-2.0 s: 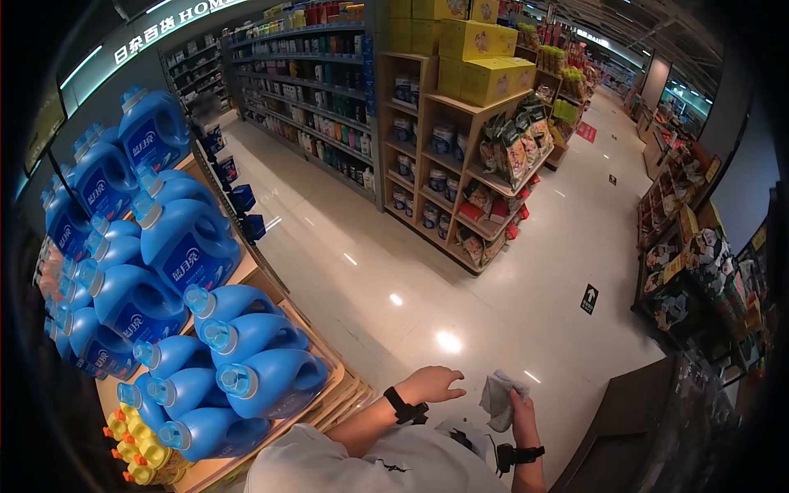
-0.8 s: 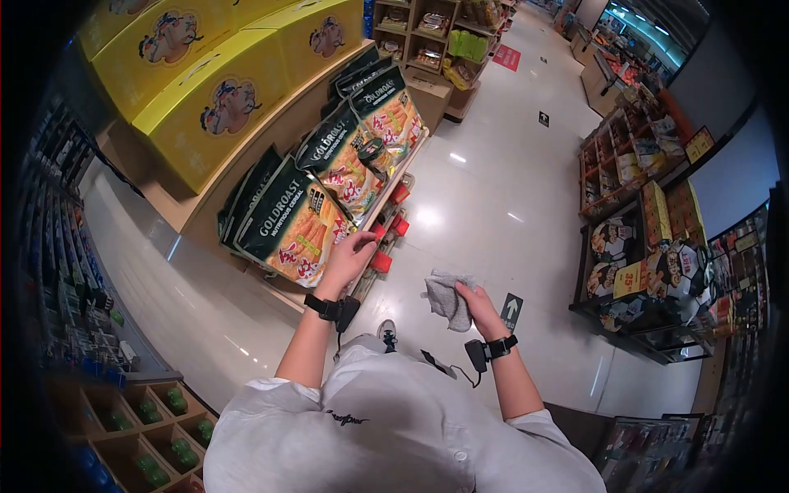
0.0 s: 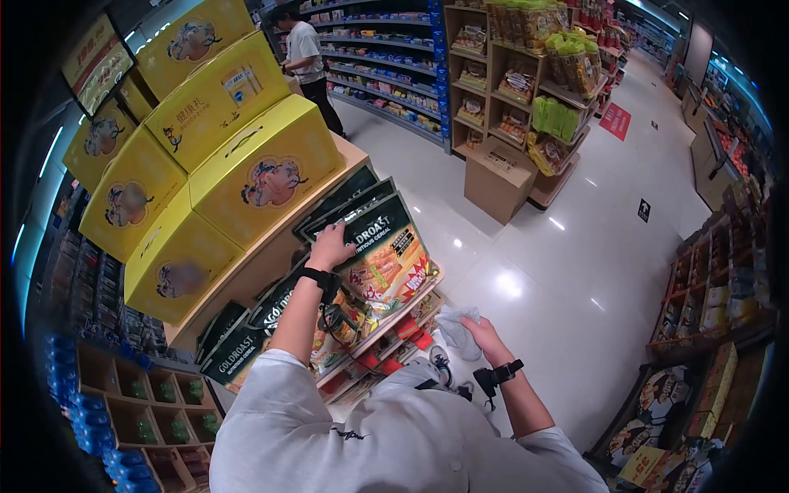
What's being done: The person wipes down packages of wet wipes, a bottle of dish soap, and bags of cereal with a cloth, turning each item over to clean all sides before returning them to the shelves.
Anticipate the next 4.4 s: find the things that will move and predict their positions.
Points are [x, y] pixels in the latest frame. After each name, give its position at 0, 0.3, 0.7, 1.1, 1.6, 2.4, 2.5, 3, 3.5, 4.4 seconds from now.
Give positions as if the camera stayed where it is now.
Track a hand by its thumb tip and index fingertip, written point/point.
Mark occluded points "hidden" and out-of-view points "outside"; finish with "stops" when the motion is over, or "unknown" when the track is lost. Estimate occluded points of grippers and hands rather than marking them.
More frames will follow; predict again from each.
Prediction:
grey cleaning cloth: [456, 330] [441, 288] [434, 228] [451, 196] [456, 147] [450, 172] [449, 171] [464, 164] [430, 205] [465, 171]
Goldroast cereal bag: [387, 256] [383, 255] [412, 243] [431, 217] [450, 208] [436, 214] [431, 214] [444, 244] [463, 241] [441, 241]
left hand: [352, 245]/[344, 221] [353, 230]/[347, 227] [383, 226]/[379, 227] [385, 219]/[376, 203] [459, 241]/[441, 231] [461, 233]/[452, 232] [463, 230]/[452, 229] [469, 243]/[458, 244] [484, 244]/[472, 243] [463, 256]/[455, 258]
right hand: [463, 319]/[456, 317] [444, 276]/[438, 275] [439, 220]/[429, 217] [450, 184]/[443, 181] [441, 121]/[433, 130] [468, 206]/[446, 180] [467, 202]/[445, 179] [471, 186]/[456, 167] [451, 204]/[430, 197] [478, 173]/[461, 160]

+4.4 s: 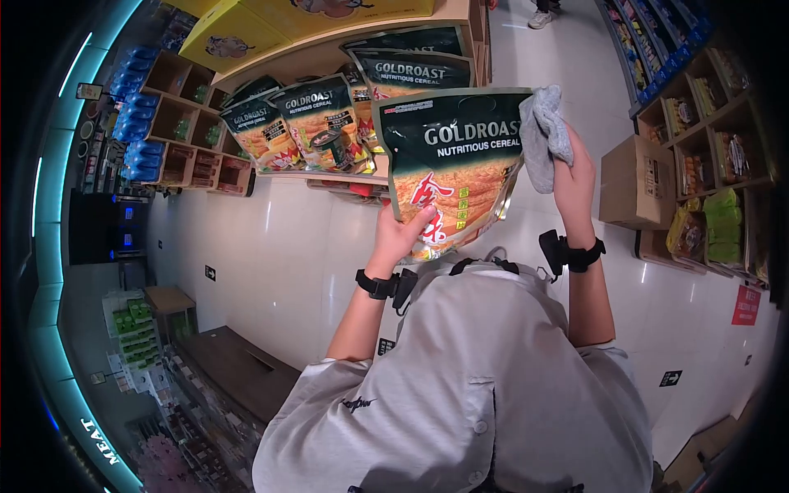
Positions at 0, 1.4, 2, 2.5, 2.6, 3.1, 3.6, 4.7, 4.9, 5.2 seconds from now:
grey cleaning cloth: [542, 136] [442, 154] [402, 94] [415, 78] [396, 80] [448, 125] [428, 137] [430, 140] [412, 114] [441, 144]
Goldroast cereal bag: [454, 170] [373, 110] [404, 120] [394, 119] [395, 117] [384, 115] [379, 119] [385, 120] [402, 125] [410, 122]
left hand: [429, 209]/[428, 201] [359, 88]/[366, 80] [383, 74]/[386, 76] [380, 77]/[385, 77] [380, 79]/[385, 80] [359, 85]/[358, 85] [354, 84]/[356, 86] [382, 87]/[386, 77] [399, 92]/[398, 84] [403, 81]/[400, 75]
right hand: [556, 156]/[552, 120] [445, 152]/[457, 145] [385, 111]/[393, 84] [399, 105]/[400, 76] [395, 103]/[392, 77] [436, 141]/[451, 119] [418, 156]/[414, 129] [411, 161]/[422, 133] [392, 128]/[400, 102] [422, 156]/[434, 135]

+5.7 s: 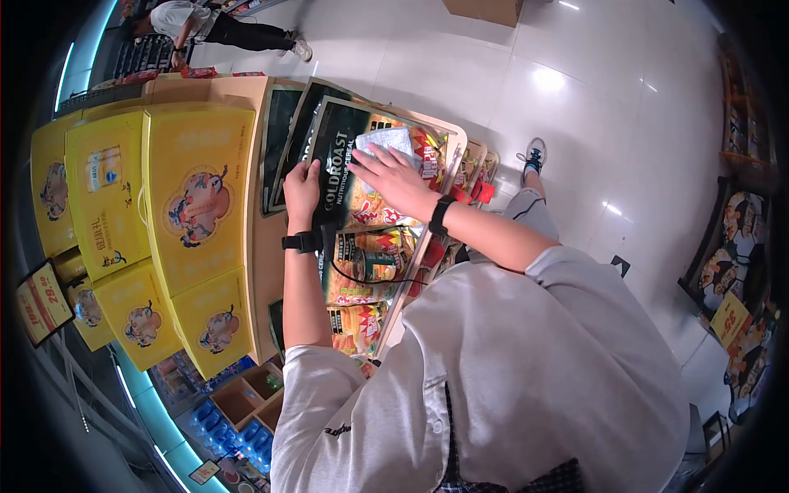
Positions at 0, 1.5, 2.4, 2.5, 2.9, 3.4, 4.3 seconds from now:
grey cleaning cloth: [385, 149] [341, 212] [454, 106] [421, 77] [391, 167] [422, 165] [415, 283]
Goldroast cereal bag: [376, 169] [359, 174] [344, 240] [353, 248] [380, 229] [415, 219] [436, 211]
left hand: [316, 161]/[313, 170] [309, 209]/[307, 206] [333, 248]/[334, 246] [349, 262]/[349, 258] [379, 275]/[371, 275] [422, 247]/[436, 235] [434, 281]/[428, 267]
right hand: [383, 177]/[357, 159] [359, 238]/[338, 235] [442, 92]/[427, 84] [405, 66]/[388, 59] [409, 152]/[390, 169] [450, 142]/[430, 175] [429, 254]/[427, 293]

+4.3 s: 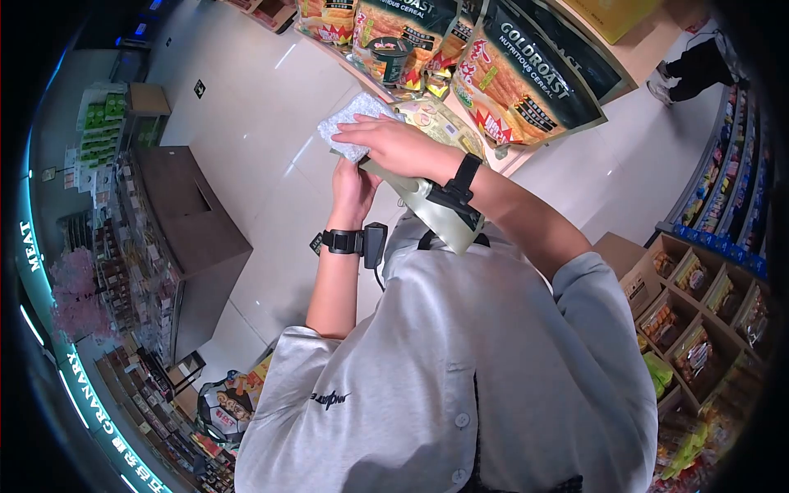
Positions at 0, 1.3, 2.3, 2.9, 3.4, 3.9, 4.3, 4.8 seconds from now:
grey cleaning cloth: [351, 127] [413, 153] [476, 162] [412, 129] [381, 124] [441, 97] [488, 174] [559, 189]
Goldroast cereal bag: [417, 160] [415, 161] [418, 160] [415, 161] [417, 163] [415, 160] [418, 155] [506, 115]
left hand: [350, 142]/[366, 134] [397, 173]/[426, 177] [409, 189]/[432, 189] [382, 170]/[387, 165] [387, 177]/[391, 169] [385, 177]/[390, 168] [393, 158]/[399, 150] [507, 119]/[501, 76]
right hand: [375, 147]/[338, 137] [441, 184]/[399, 172] [490, 193]/[464, 178] [427, 152]/[403, 129] [410, 143]/[375, 131] [457, 113]/[434, 99] [506, 192]/[482, 170] [572, 194]/[571, 170]

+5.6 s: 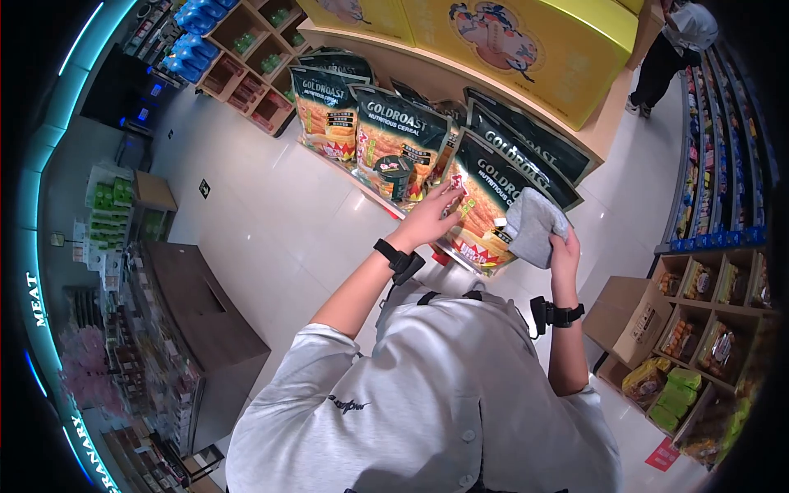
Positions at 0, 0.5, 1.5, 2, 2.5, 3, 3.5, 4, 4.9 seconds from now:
grey cleaning cloth: [534, 227] [424, 181] [333, 88] [294, 77] [312, 80] [321, 101] [324, 108] [337, 86] [315, 132]
Goldroast cereal bag: [489, 201] [467, 198] stops
left hand: [457, 215]/[460, 188] [289, 154]/[298, 152] [305, 63]/[318, 72] [312, 74]/[318, 85] [308, 62]/[317, 78] [294, 65]/[310, 76] [323, 85]/[336, 86] [321, 85]/[327, 90] [320, 79]/[320, 79]
right hand: [551, 235]/[550, 215] [430, 192]/[443, 174] [321, 95]/[332, 81] [280, 87]/[286, 70] [299, 91]/[303, 72] [309, 113]/[315, 96] [313, 110]/[321, 99] [329, 99]/[334, 81] [310, 141]/[324, 134]

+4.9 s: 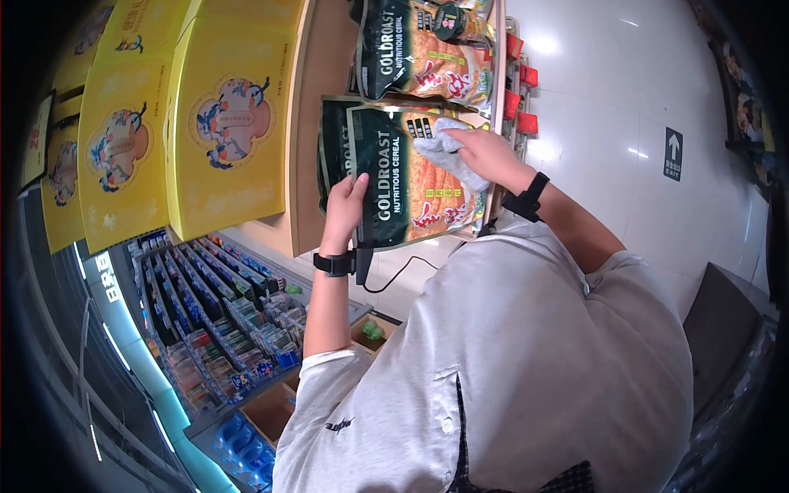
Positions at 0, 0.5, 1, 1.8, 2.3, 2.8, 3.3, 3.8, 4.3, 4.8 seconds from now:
grey cleaning cloth: [449, 152] [485, 121] [452, 194] [436, 150] [432, 134] [484, 101] [438, 205] [389, 183] [397, 184] [404, 116]
Goldroast cereal bag: [417, 174] [334, 195] [341, 268] [400, 213] [385, 201] [439, 179] [427, 168] [439, 167] [450, 169] [449, 187]
left hand: [365, 176]/[367, 184] [287, 253]/[289, 243] [318, 277]/[318, 274] [337, 284]/[323, 279] [380, 257]/[388, 256] [423, 218]/[446, 208] [408, 210]/[437, 197] [414, 207]/[444, 198] [426, 206]/[447, 201] [425, 213]/[444, 206]
right hand: [465, 151]/[448, 134] [492, 111]/[480, 100] [441, 171]/[433, 172] [418, 159]/[417, 149] [407, 135]/[407, 133] [472, 91]/[470, 88] [465, 225]/[439, 222] [408, 203]/[384, 198] [427, 202]/[396, 203] [426, 115]/[398, 115]

